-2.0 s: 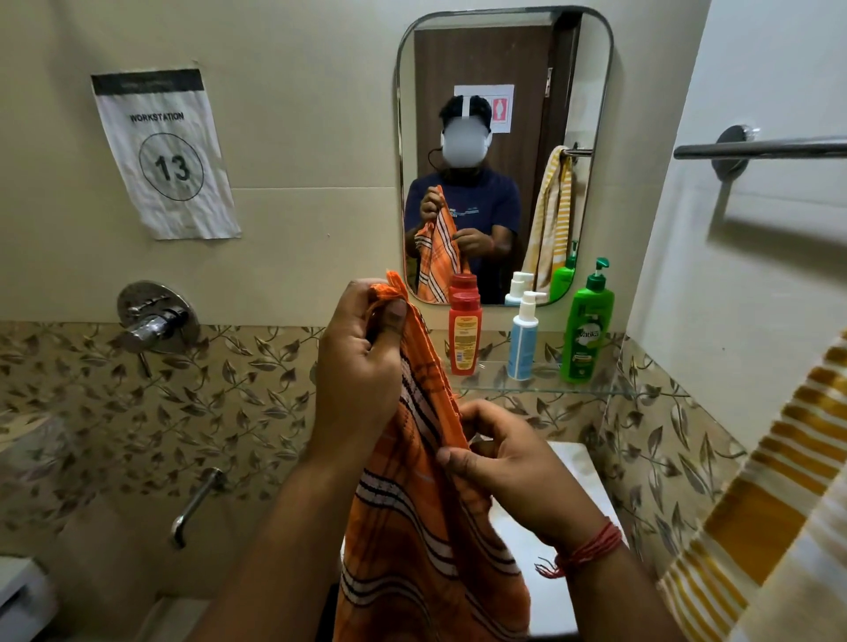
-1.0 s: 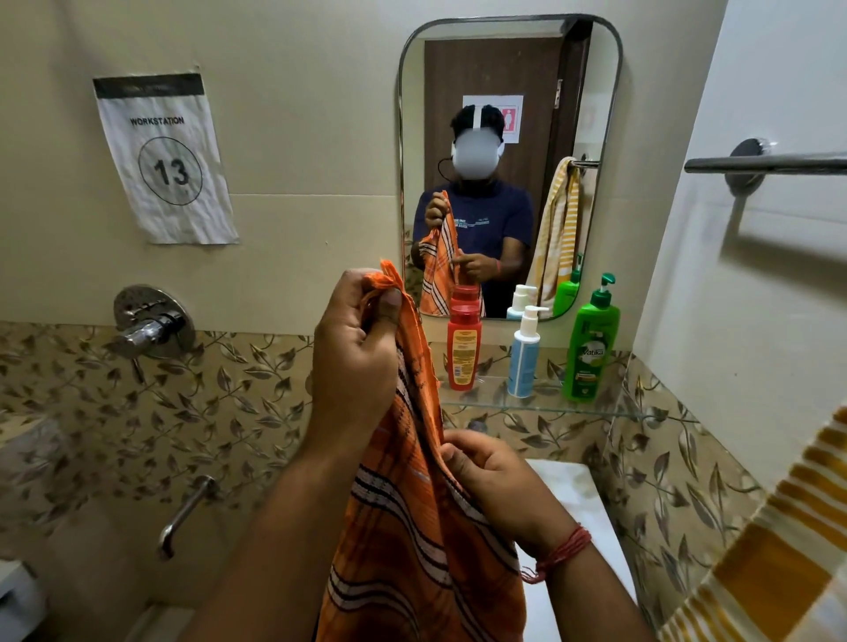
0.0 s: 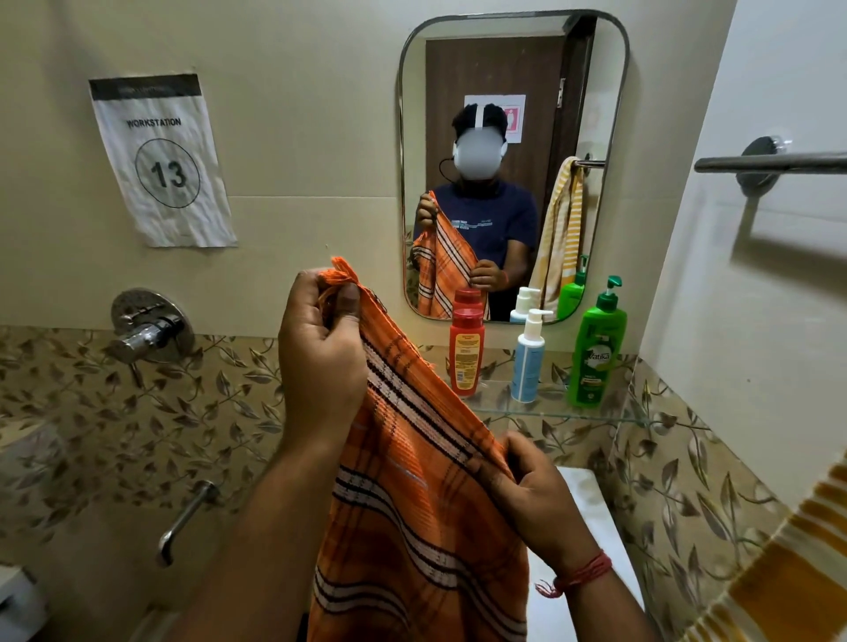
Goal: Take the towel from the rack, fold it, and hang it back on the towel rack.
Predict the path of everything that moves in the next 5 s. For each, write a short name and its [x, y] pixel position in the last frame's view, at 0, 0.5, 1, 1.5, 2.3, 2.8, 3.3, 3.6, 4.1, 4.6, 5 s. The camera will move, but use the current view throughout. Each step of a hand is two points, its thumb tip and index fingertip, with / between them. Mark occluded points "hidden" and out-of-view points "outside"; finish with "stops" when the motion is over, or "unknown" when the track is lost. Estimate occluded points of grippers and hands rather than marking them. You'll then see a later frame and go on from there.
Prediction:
orange plaid towel: [410, 503] [412, 505] [460, 529] [462, 530] [438, 499] [404, 503] [396, 505] [383, 500] [392, 516] stops
left hand: [346, 282]/[349, 288] [266, 290]/[271, 287] [474, 427]/[479, 412] [457, 405]/[475, 394] [385, 358]/[405, 342] [294, 331]/[295, 310] [295, 326]/[297, 306] [277, 329]/[274, 307] [285, 325]/[283, 316] [281, 331]/[282, 313] [276, 336]/[275, 317]
right hand: [468, 460]/[486, 470] [496, 458]/[497, 472] [483, 415]/[490, 421] [471, 444]/[484, 441] [471, 428]/[488, 419] [489, 477]/[493, 480] [493, 476]/[466, 463] [497, 521]/[488, 503] [521, 464]/[530, 488] [534, 468]/[525, 471] [555, 446]/[539, 440]

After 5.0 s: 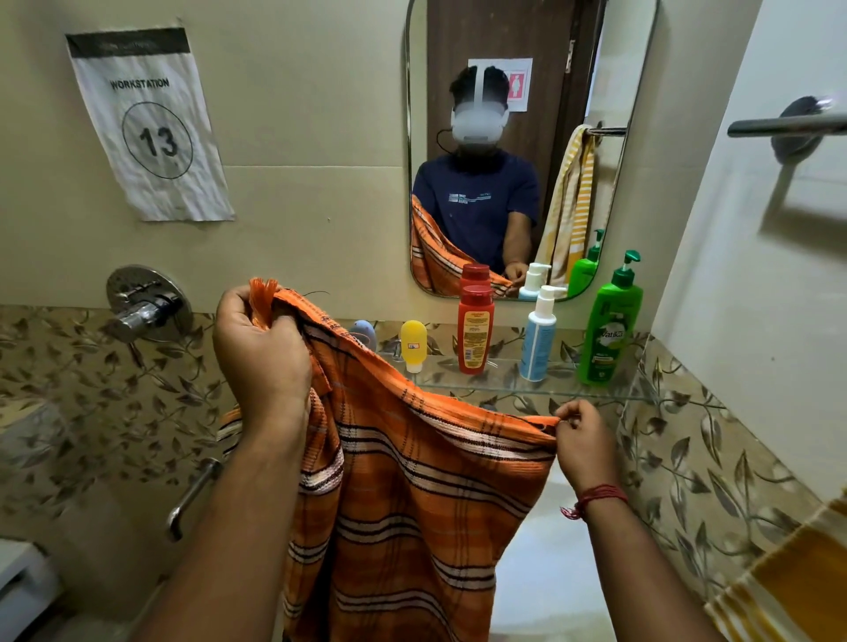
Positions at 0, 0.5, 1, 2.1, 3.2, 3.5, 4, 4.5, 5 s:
orange plaid towel: [404, 492] [373, 497] [372, 501] [401, 486] [446, 505] [456, 528] [423, 530] [439, 513] [473, 512]
left hand: [283, 314]/[281, 294] [311, 309]/[314, 296] [313, 313]/[314, 303] [227, 360]/[215, 335] [322, 335]/[298, 332] [367, 283]/[386, 317] [402, 294]/[449, 333] [433, 349]/[438, 345] [448, 355]/[473, 358]
right hand: [569, 426]/[553, 420] [446, 416]/[439, 403] [397, 405]/[396, 412] [565, 408]/[584, 416] [640, 379]/[643, 360] [507, 364]/[489, 337] [434, 386]/[428, 385] [460, 379]/[455, 381] [452, 350]/[467, 355]

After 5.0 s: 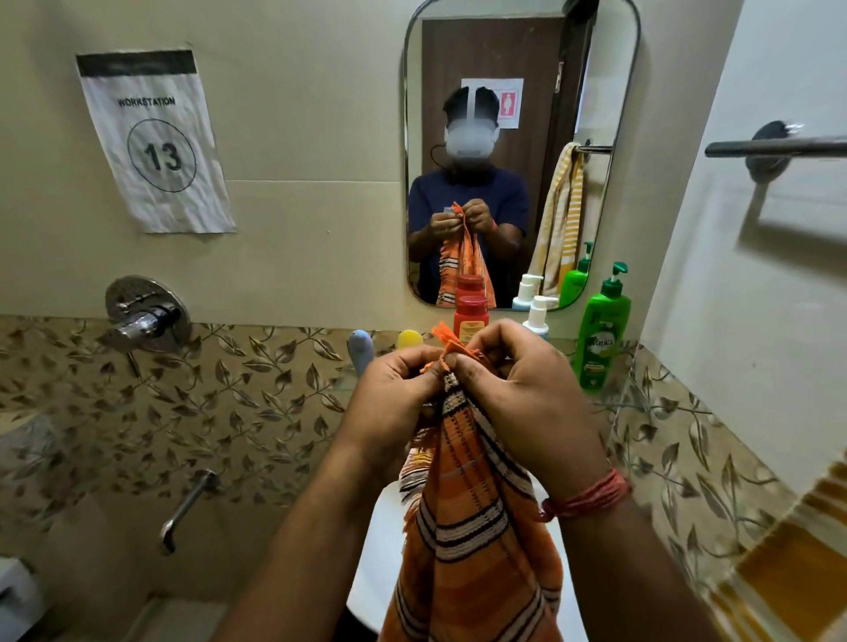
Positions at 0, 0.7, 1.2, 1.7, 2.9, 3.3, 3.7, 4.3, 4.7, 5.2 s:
orange plaid towel: [470, 510] [452, 509] [427, 491] [428, 484] [430, 482] [452, 487] [454, 511] [477, 554] [473, 559] [468, 597]
left hand: [445, 361]/[469, 363] [402, 348]/[413, 355] [319, 316]/[328, 316] [284, 330]/[296, 334] [282, 335]/[293, 341] [286, 336]/[300, 336] [286, 339]/[299, 338] [295, 363]/[310, 365] [313, 372]/[323, 375] [425, 382]/[412, 367]
right hand: [450, 355]/[463, 360] [451, 402]/[453, 411] [499, 471]/[493, 476] [536, 446]/[553, 447] [540, 395]/[553, 426] [591, 361]/[587, 356] [603, 382]/[583, 355] [655, 413]/[644, 398] [637, 415]/[635, 382] [497, 427]/[486, 408]

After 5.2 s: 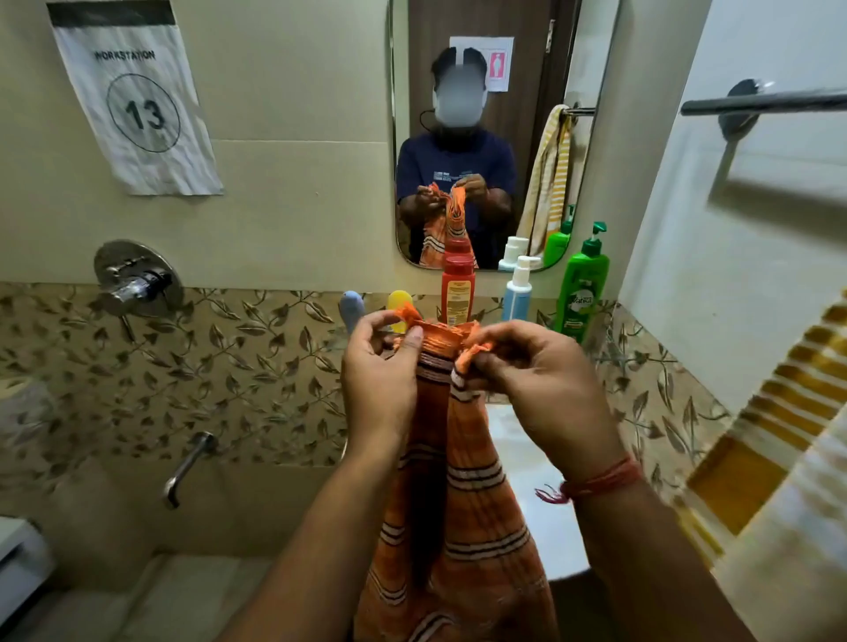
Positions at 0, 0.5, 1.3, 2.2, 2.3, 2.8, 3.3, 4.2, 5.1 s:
orange plaid towel: [453, 503] [451, 468] [443, 438] [476, 419] [478, 421] [464, 417] [476, 399] [466, 424] [471, 411]
left hand: [414, 326]/[402, 314] [438, 329]/[446, 320] [405, 303]/[400, 289] [402, 267]/[396, 254] [404, 265]/[397, 254] [398, 263]/[393, 248] [409, 257]/[415, 240] [443, 304]/[448, 301] [450, 317]/[407, 268]
right hand: [479, 361]/[468, 343] [451, 326]/[466, 324] [456, 395]/[456, 395] [549, 283]/[563, 231] [546, 283]/[566, 225] [543, 281]/[562, 233] [557, 265]/[564, 224] [524, 402]/[500, 360] [530, 349]/[552, 296]

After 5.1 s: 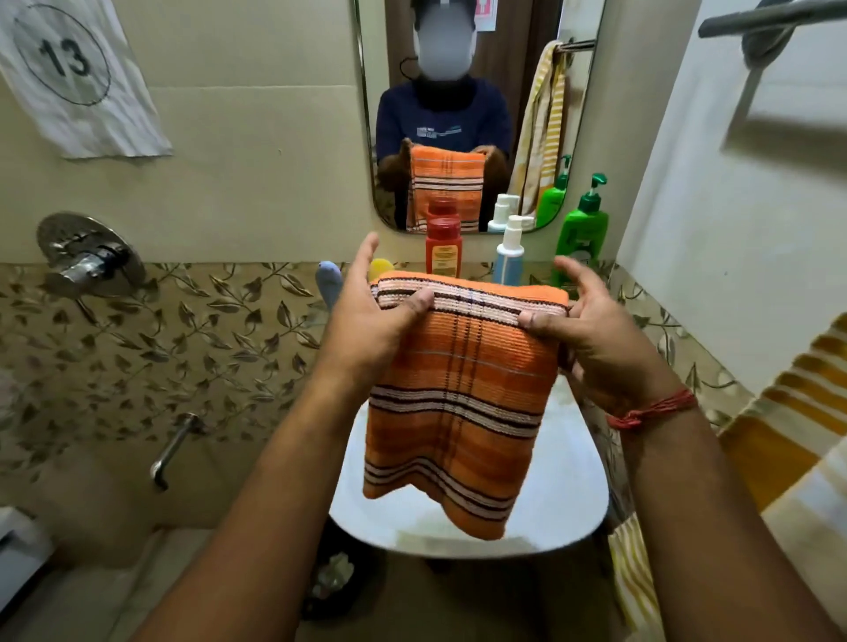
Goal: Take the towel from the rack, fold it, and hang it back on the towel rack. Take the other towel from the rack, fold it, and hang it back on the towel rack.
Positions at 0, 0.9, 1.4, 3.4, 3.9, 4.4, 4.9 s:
orange plaid towel: [458, 394] [439, 322] [546, 216] [762, 129] [756, 116] [747, 95] [747, 95]
yellow and white striped towel: [787, 483] [787, 483] [787, 483] [787, 483] [787, 483] [787, 483] outside
left hand: [431, 289]/[379, 233] [393, 190]/[388, 168] [530, 39]/outside outside/[820, 17] outside/[759, 24] outside outside
right hand: [523, 323]/[548, 260] [504, 225]/[534, 170] [680, 26]/outside [734, 69]/[822, 16] [766, 62]/outside unknown

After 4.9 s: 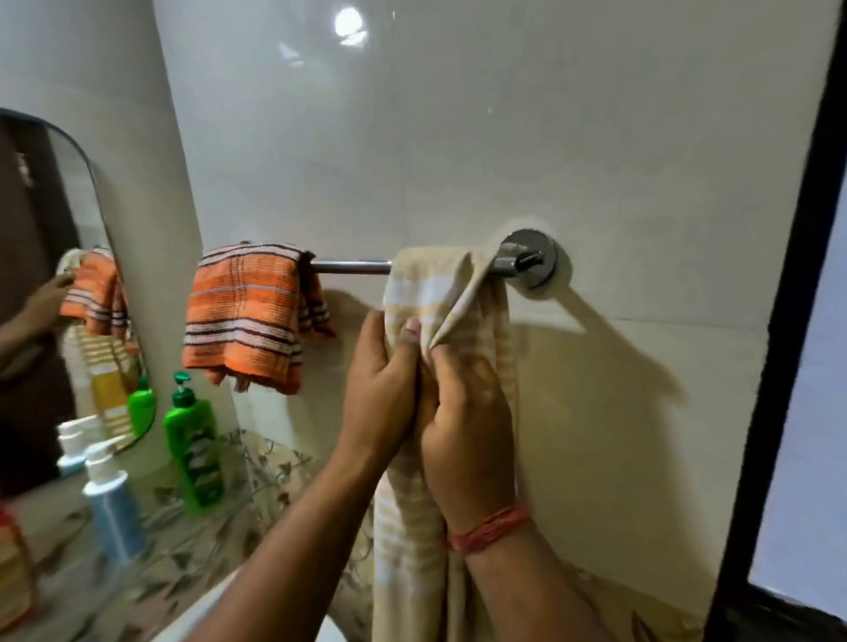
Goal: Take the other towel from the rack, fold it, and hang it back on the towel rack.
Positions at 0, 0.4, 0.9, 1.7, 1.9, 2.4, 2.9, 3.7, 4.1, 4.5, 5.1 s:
yellow and white striped towel: [437, 410] [431, 426] [325, 427] [199, 613] outside outside outside outside outside outside outside
left hand: [413, 318]/[422, 320] [389, 422]/[366, 384] [219, 573]/[210, 494] outside outside outside [17, 624]/outside outside outside outside outside
right hand: [429, 360]/[423, 343] [343, 542]/[340, 551] [228, 456]/[236, 437] outside [6, 581]/outside [50, 584]/[50, 596] outside outside [227, 409]/[193, 418] [103, 521]/[110, 549] [179, 473]/[179, 484]

